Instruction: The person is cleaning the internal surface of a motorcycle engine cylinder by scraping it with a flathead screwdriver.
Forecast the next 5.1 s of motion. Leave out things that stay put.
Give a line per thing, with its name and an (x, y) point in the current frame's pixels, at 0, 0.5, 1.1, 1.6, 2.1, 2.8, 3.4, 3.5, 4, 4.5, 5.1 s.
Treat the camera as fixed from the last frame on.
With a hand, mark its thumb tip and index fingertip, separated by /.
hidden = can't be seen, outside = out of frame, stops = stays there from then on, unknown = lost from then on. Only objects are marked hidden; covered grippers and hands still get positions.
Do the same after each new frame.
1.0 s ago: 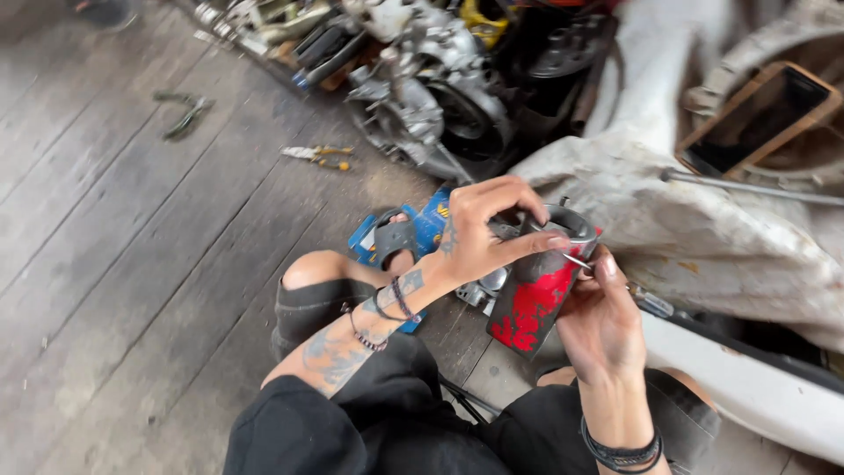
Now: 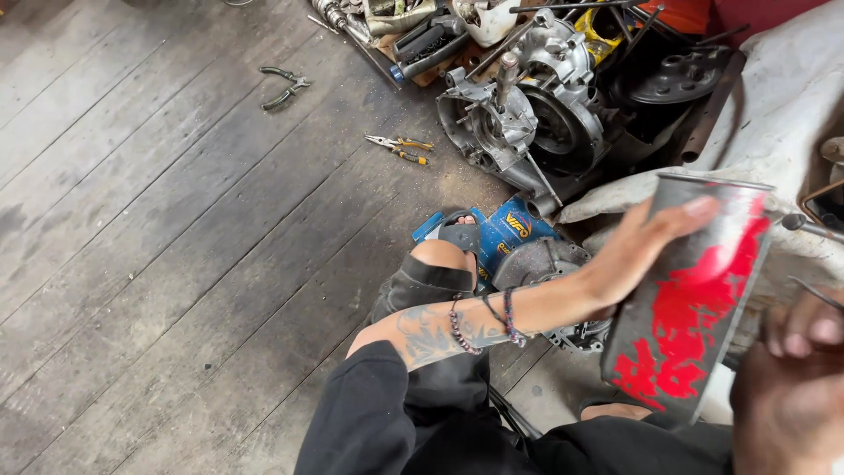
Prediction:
red and grey metal cylinder: (686, 293) (796, 364) (833, 349) (835, 338) outside (840, 337) (822, 337) (830, 340) (820, 345) (833, 342) (806, 333)
flathead screwdriver: (820, 294) outside outside outside outside outside outside outside outside outside outside
left hand: (700, 215)/(720, 200) (805, 289)/(798, 268) (813, 320)/(837, 275) (840, 318)/outside (832, 319)/(825, 269) (823, 320)/(817, 258) (804, 315)/(802, 259) (812, 314)/(815, 268) (795, 318)/(812, 263) (822, 311)/(833, 280) (782, 289)/(821, 277)
right hand: outside/(829, 339) outside outside (823, 387)/(839, 401) (833, 388)/outside (815, 396)/(843, 412) (827, 392)/(843, 415) outside outside outside (837, 376)/outside

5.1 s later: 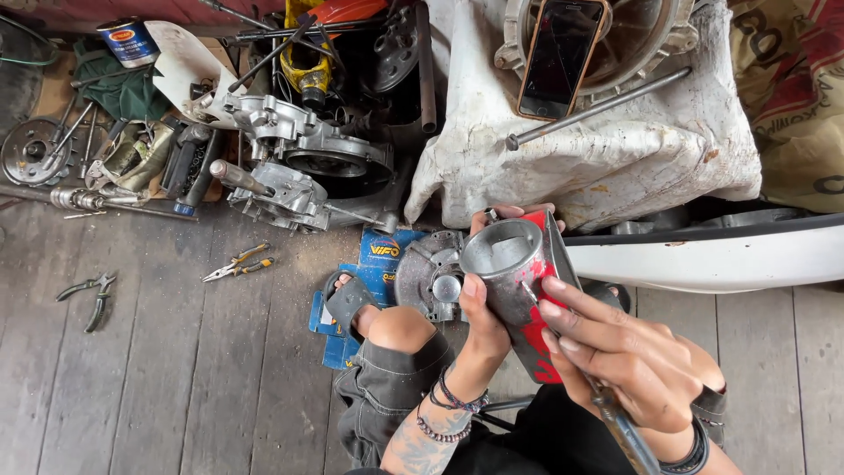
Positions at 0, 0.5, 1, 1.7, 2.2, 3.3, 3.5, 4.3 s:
flathead screwdriver: (596, 388) (598, 383) (603, 375) (612, 381) (602, 377) (617, 376) stops
left hand: (473, 277)/(514, 221) (500, 286)/(522, 222) (504, 274)/(525, 227) (506, 277)/(531, 227) (501, 268)/(531, 227) (505, 272)/(530, 228) stops
right hand: (545, 332)/(562, 348) (555, 325)/(575, 357) (565, 319)/(584, 351) (566, 324)/(588, 351) (565, 315)/(585, 348) (567, 318)/(596, 349) (567, 318)/(596, 352) (564, 312)/(594, 348)

